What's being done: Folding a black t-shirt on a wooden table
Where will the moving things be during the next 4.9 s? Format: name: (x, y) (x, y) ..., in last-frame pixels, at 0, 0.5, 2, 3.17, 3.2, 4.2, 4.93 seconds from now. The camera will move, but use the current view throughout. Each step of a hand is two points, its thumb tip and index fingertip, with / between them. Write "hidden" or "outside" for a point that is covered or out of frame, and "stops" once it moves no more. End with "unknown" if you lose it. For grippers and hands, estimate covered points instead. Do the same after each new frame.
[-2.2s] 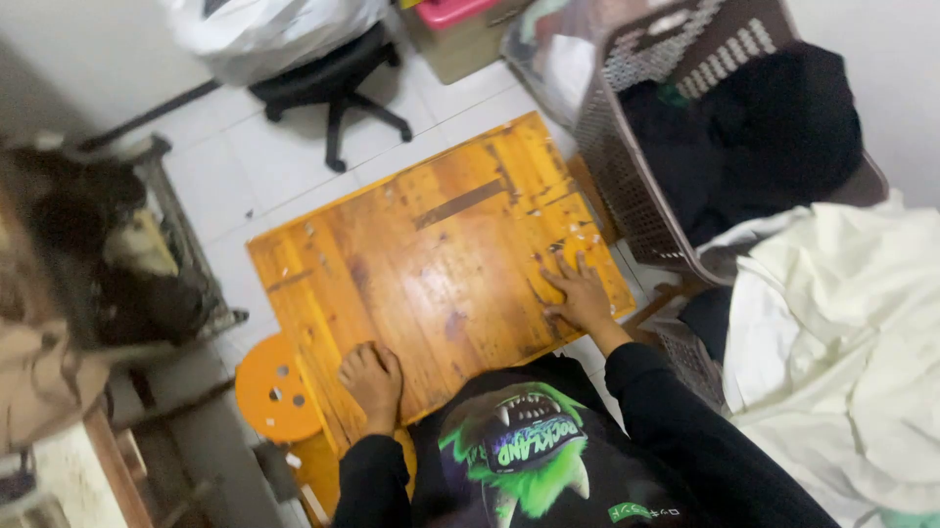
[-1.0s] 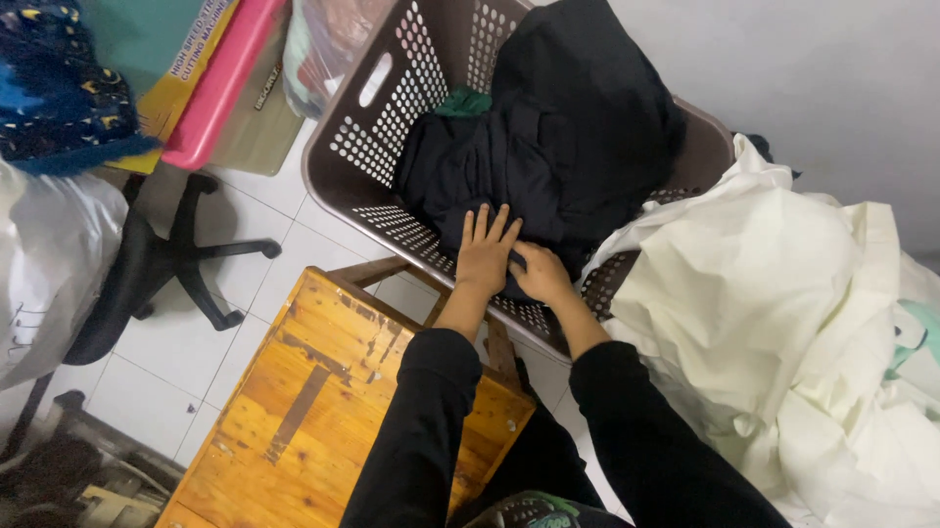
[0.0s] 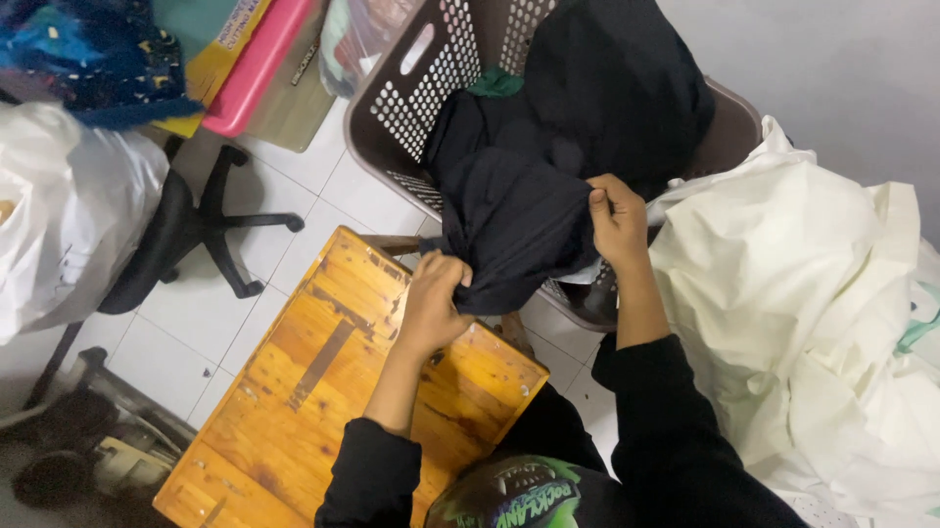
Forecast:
black t-shirt with yellow and white lettering: (514, 208) (452, 326) (373, 478) (307, 454) (312, 444) (335, 448) (346, 455)
left hand: (471, 311)/(464, 288) (398, 445)/(395, 424) outside outside outside outside outside
right hand: (596, 185)/(579, 193) (417, 404)/(422, 409) (363, 480)/(368, 468) (366, 416)/(364, 396) (382, 416)/(385, 397) (486, 396)/(475, 371) (321, 401)/(350, 377)

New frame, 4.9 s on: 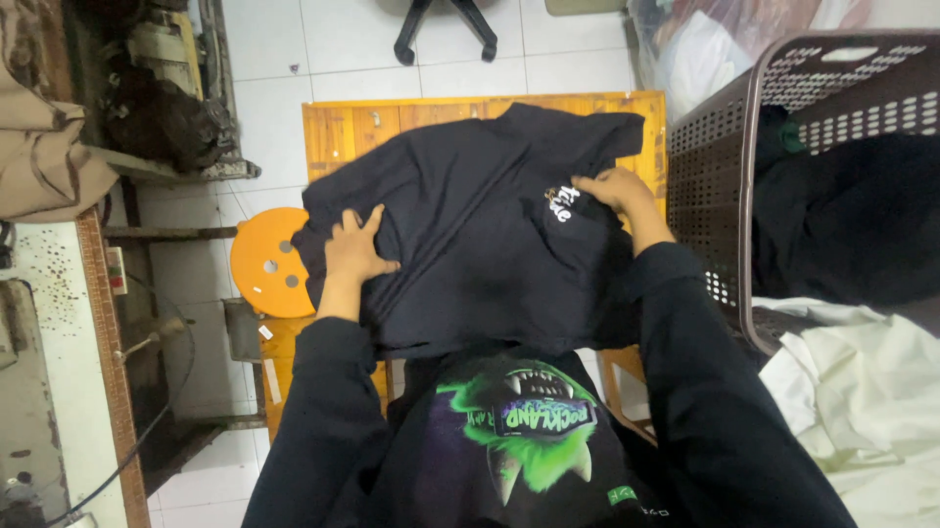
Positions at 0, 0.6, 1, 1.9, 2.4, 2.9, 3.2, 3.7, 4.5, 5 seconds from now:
black t-shirt with yellow and white lettering: (477, 235) (466, 239) (487, 202) (504, 196) (466, 214) (465, 217) (471, 215) (476, 223) stops
left hand: (397, 267)/(380, 205) (356, 228)/(324, 199) (336, 128)/(332, 120) (367, 216)/(353, 207) (286, 329)/(273, 333) (258, 353)/(257, 344) (277, 327)/(290, 329) (258, 371)/(268, 355) (244, 372)/(261, 354) (241, 371)/(260, 354)
right hand: (575, 178)/(595, 187) (563, 160)/(592, 147) (622, 67)/(644, 52) (594, 265)/(620, 240) (603, 271)/(621, 246) (661, 292)/(662, 298) (649, 313)/(659, 316) (691, 333)/(689, 329) (641, 367)/(655, 356) (686, 318)/(676, 327)

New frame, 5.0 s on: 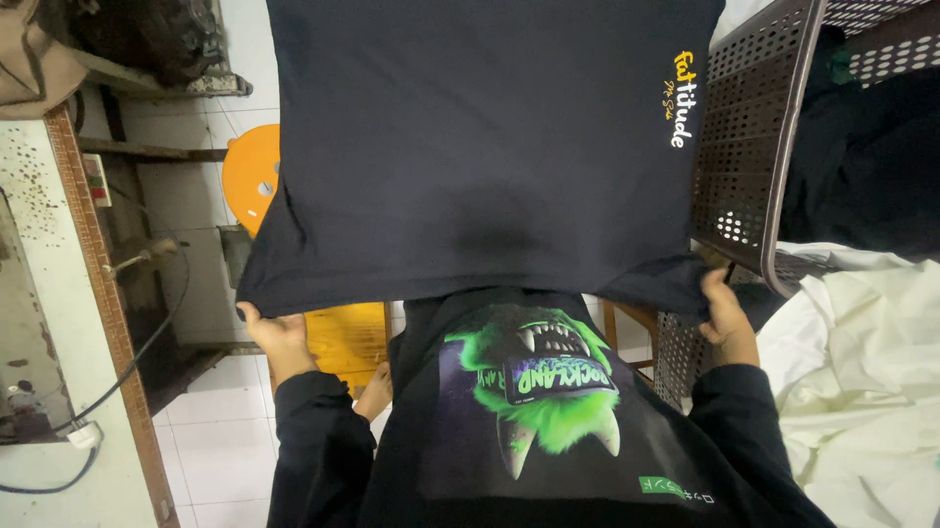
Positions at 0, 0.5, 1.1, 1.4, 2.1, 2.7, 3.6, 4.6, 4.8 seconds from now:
black t-shirt with yellow and white lettering: (482, 147) (483, 156) (478, 157) (480, 162) (490, 99) (493, 95) (496, 109) (471, 128) (466, 133)
left hand: (236, 297)/(256, 281) (237, 309)/(245, 283) (225, 304)/(233, 296) (233, 305)/(239, 302) (187, 146)/(177, 137) (307, 169)/(292, 187) (217, 215)/(217, 211) (237, 239)/(226, 232) (239, 258)/(218, 241)
right hand: (709, 256)/(694, 267) (726, 280)/(707, 285) (736, 281)/(734, 280) (744, 286)/(738, 286) (769, 92)/(764, 95) (697, 148)/(698, 168) (727, 182)/(738, 181) (727, 189)/(728, 179) (718, 250)/(706, 242)

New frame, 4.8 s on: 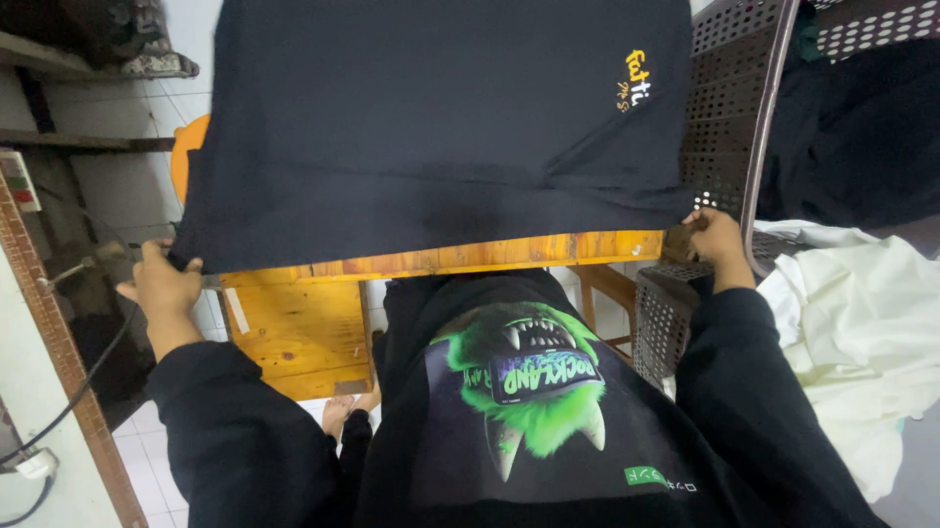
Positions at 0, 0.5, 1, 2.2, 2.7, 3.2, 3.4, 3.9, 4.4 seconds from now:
black t-shirt with yellow and white lettering: (441, 120) (473, 114) (470, 123) (469, 114) (481, 125) (484, 125) (481, 119) (486, 106) (482, 106)
left hand: (197, 265)/(172, 247) (446, 220)/(452, 188) (480, 242)/(490, 208) (475, 238)/(482, 207) (468, 200)/(466, 163) (443, 157)/(447, 142) (454, 155)/(450, 148) (391, 181)/(385, 152) (305, 181)/(299, 175)
right hand: (697, 235)/(685, 227) (619, 162)/(651, 151) (648, 190)/(672, 190) (655, 68)/(646, 72) (667, 201)/(702, 182) (690, 191)/(682, 193) (692, 197)/(696, 204) (645, 154)/(648, 133) (652, 121)/(658, 100)

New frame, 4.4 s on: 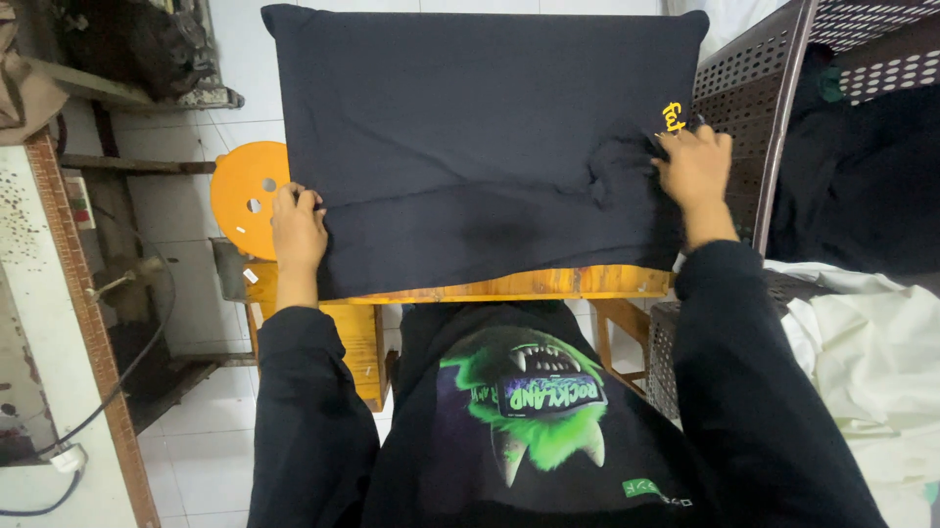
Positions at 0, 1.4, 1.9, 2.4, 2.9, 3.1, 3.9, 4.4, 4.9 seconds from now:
black t-shirt with yellow and white lettering: (488, 147) (478, 179) (485, 140) (470, 139) (471, 144) (463, 156) (468, 170) stops
left hand: (320, 212)/(315, 207) (270, 320)/(256, 292) (230, 186)/(205, 187) (251, 232)/(240, 222) (196, 223)/(188, 222) (238, 258)/(199, 252) (197, 278)/(188, 273) (225, 273)/(153, 266) (206, 271)/(199, 273)
right hand: (656, 163)/(662, 144) (687, 364)/(686, 353) (729, 148)/(761, 87) (678, 209)/(672, 224) (746, 213)/(744, 229) (699, 230)/(703, 247) (696, 267)/(707, 284) (692, 272)/(712, 261) (707, 258)/(710, 262)

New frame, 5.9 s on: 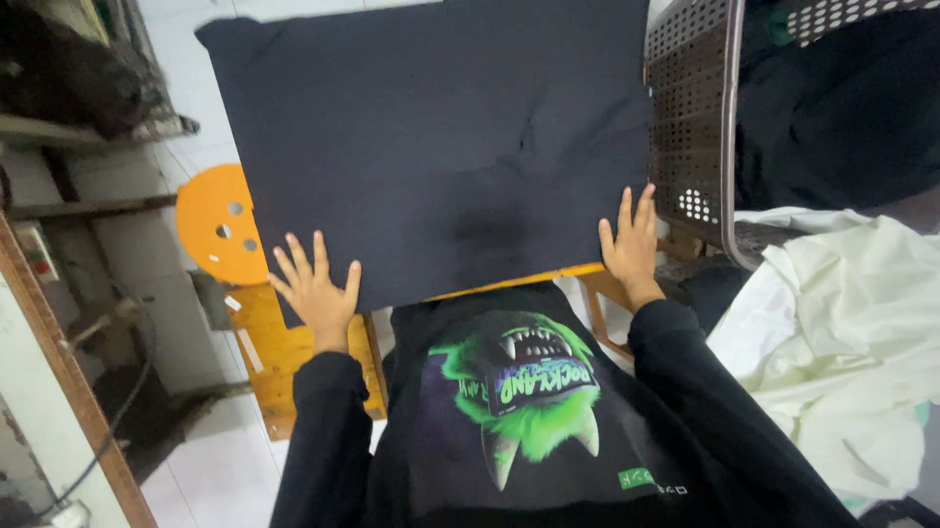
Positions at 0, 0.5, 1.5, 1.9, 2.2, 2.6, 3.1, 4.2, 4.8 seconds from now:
black t-shirt with yellow and white lettering: (444, 154) (444, 154) (453, 145) (464, 137) (458, 146) (457, 142) (464, 138) (450, 154) (450, 154)
left hand: (356, 262)/(319, 232) (379, 238)/(343, 204) (566, 94)/(538, 87) (571, 121)/(575, 109) (565, 216)/(561, 205) (559, 156)/(551, 146) (562, 150)/(567, 122) (398, 248)/(375, 222) (382, 272)/(352, 246)
right hand: (604, 222)/(628, 190) (649, 183)/(665, 152) (658, 58)/(659, 55) (707, 70)/(686, 76) (656, 201)/(658, 196) (645, 137)/(650, 123) (666, 113)/(680, 93) (564, 205)/(564, 165) (601, 206)/(626, 176)

